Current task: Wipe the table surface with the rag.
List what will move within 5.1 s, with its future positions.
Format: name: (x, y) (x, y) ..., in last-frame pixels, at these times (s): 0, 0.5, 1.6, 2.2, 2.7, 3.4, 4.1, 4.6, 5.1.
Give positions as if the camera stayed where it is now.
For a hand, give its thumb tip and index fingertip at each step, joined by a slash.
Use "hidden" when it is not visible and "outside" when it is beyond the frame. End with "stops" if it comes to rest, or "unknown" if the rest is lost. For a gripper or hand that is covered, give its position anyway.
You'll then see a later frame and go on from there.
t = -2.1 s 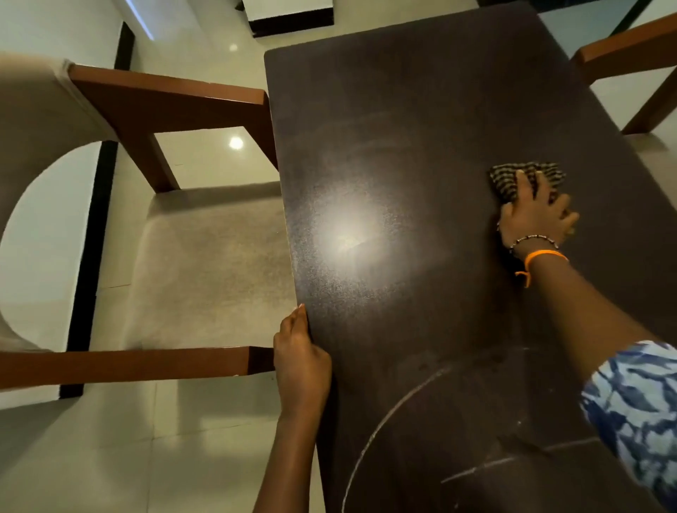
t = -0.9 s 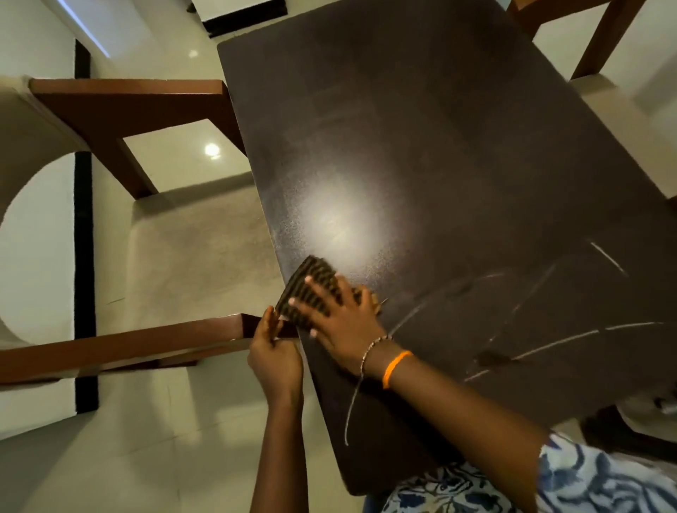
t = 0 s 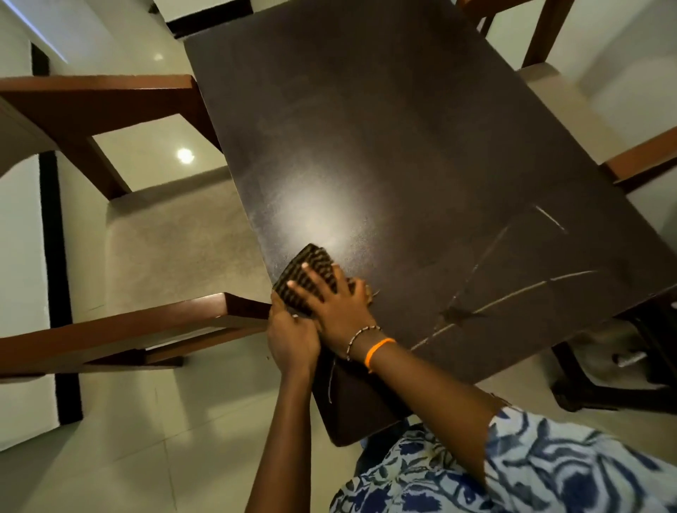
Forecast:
dark checkered rag: (308, 279) (501, 183) (531, 159) (527, 106) (586, 195) (576, 172) (494, 212) (523, 200) (352, 291)
left hand: (297, 314)/(282, 285) (417, 282)/(385, 246) (488, 248)/(452, 206) (523, 238)/(472, 191) (536, 244)/(498, 185) (536, 245)/(502, 188) (466, 255)/(450, 210) (388, 302)/(364, 265) (296, 376)/(273, 336)
right hand: (309, 312)/(290, 280) (499, 211)/(495, 177) (513, 189)/(520, 151) (523, 133)/(519, 103) (583, 235)/(584, 195) (575, 204)/(576, 168) (489, 250)/(490, 208) (524, 229)/(515, 191) (358, 333)/(344, 288)

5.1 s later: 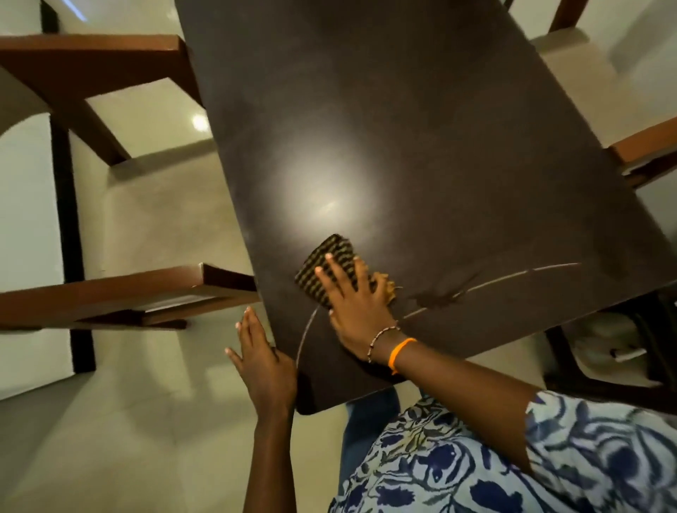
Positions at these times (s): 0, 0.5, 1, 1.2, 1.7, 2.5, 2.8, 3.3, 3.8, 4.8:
dark checkered rag: (328, 270) (357, 260) (289, 323) (279, 312) (240, 209) (276, 334) (299, 391) (468, 312) (308, 372) (322, 317)
left hand: (266, 349)/(245, 309) (273, 350)/(276, 342) (276, 354)/(277, 344) (276, 353)/(283, 346) (278, 346)/(284, 340) (272, 394)/(275, 377) (284, 435)/(285, 412) (309, 412)/(295, 409) (291, 412)/(283, 396) (311, 404)/(286, 396)
right hand: (331, 311)/(320, 266) (373, 292)/(352, 254) (297, 359)/(275, 330) (288, 340)/(269, 321) (250, 231)/(231, 211) (286, 371)/(261, 341) (314, 435)/(287, 405) (460, 342)/(460, 305) (319, 400)/(297, 370) (331, 344)/(308, 315)

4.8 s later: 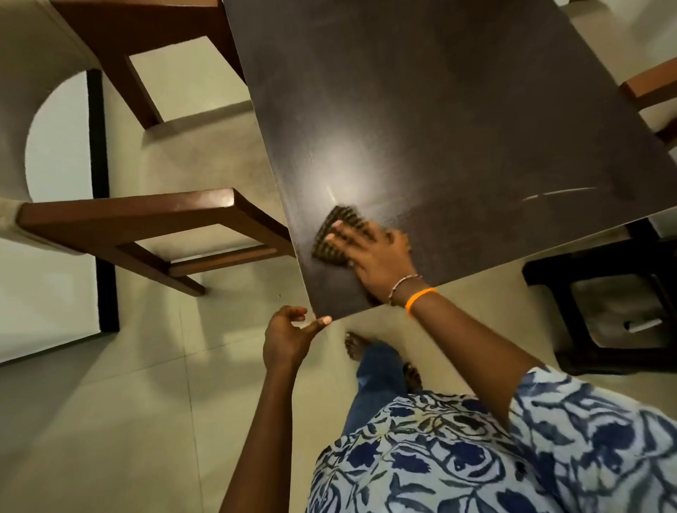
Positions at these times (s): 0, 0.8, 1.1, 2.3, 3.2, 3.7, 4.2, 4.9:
dark checkered rag: (342, 235) (310, 239) (441, 147) (345, 116) (446, 77) (513, 42) (453, 120) (533, 107)
left hand: (330, 313)/(306, 311) (334, 302)/(289, 273) (326, 246)/(292, 223) (338, 216)/(292, 187) (420, 191)/(382, 159) (482, 174)/(440, 137) (477, 178)/(432, 142) (485, 205)/(446, 157)
right hand: (350, 260)/(329, 232) (315, 263)/(296, 234) (432, 172)/(436, 137) (329, 146)/(330, 112) (431, 107)/(431, 73) (509, 69)/(500, 39) (458, 155)/(441, 117) (531, 141)/(526, 101)

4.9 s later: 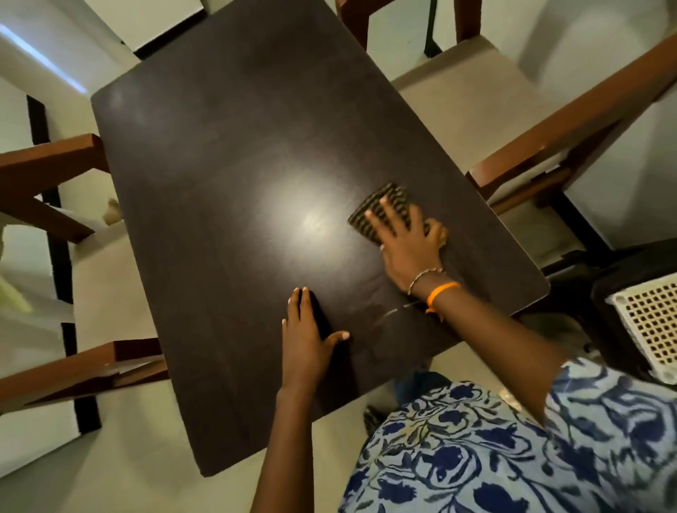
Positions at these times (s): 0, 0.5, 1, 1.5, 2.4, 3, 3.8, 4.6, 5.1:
dark checkered rag: (381, 214) (445, 222) (315, 355) (505, 249) (513, 266) (270, 394) (393, 304) (309, 297) (371, 282)
left hand: (345, 328)/(301, 283) (354, 363)/(312, 316) (302, 406)/(281, 363) (360, 392)/(330, 342) (358, 392)/(328, 338) (292, 480)/(227, 468) (274, 477)/(235, 447) (307, 454)/(278, 417) (335, 402)/(288, 349)
right hand: (387, 245)/(373, 208) (449, 254)/(434, 216) (320, 389)/(296, 356) (502, 279)/(499, 242) (507, 299)/(508, 259) (273, 444)/(258, 396) (401, 337)/(388, 296) (326, 322)/(299, 295) (378, 312)/(362, 276)

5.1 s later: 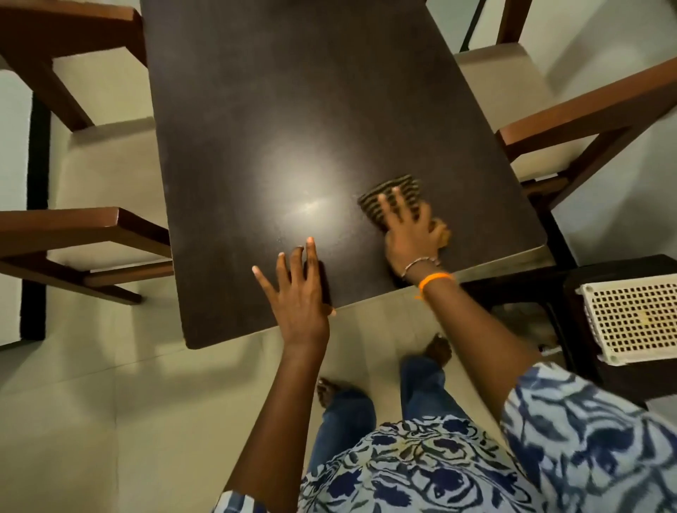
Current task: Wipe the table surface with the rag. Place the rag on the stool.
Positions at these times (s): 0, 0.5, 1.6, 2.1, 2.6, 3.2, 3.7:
dark checkered rag: (392, 202) (451, 229) (466, 122) (503, 197) (510, 224) (632, 276) outside
left hand: (333, 304)/(306, 236) (391, 293)/(360, 224) (466, 261)/(438, 187) (468, 261)/(451, 188) (468, 258)/(476, 205) (650, 275)/(651, 286) outside
right hand: (392, 232)/(384, 195) (456, 264)/(443, 225) (459, 150)/(459, 112) (497, 229)/(497, 189) (508, 258)/(501, 217) (627, 293)/(661, 265) outside

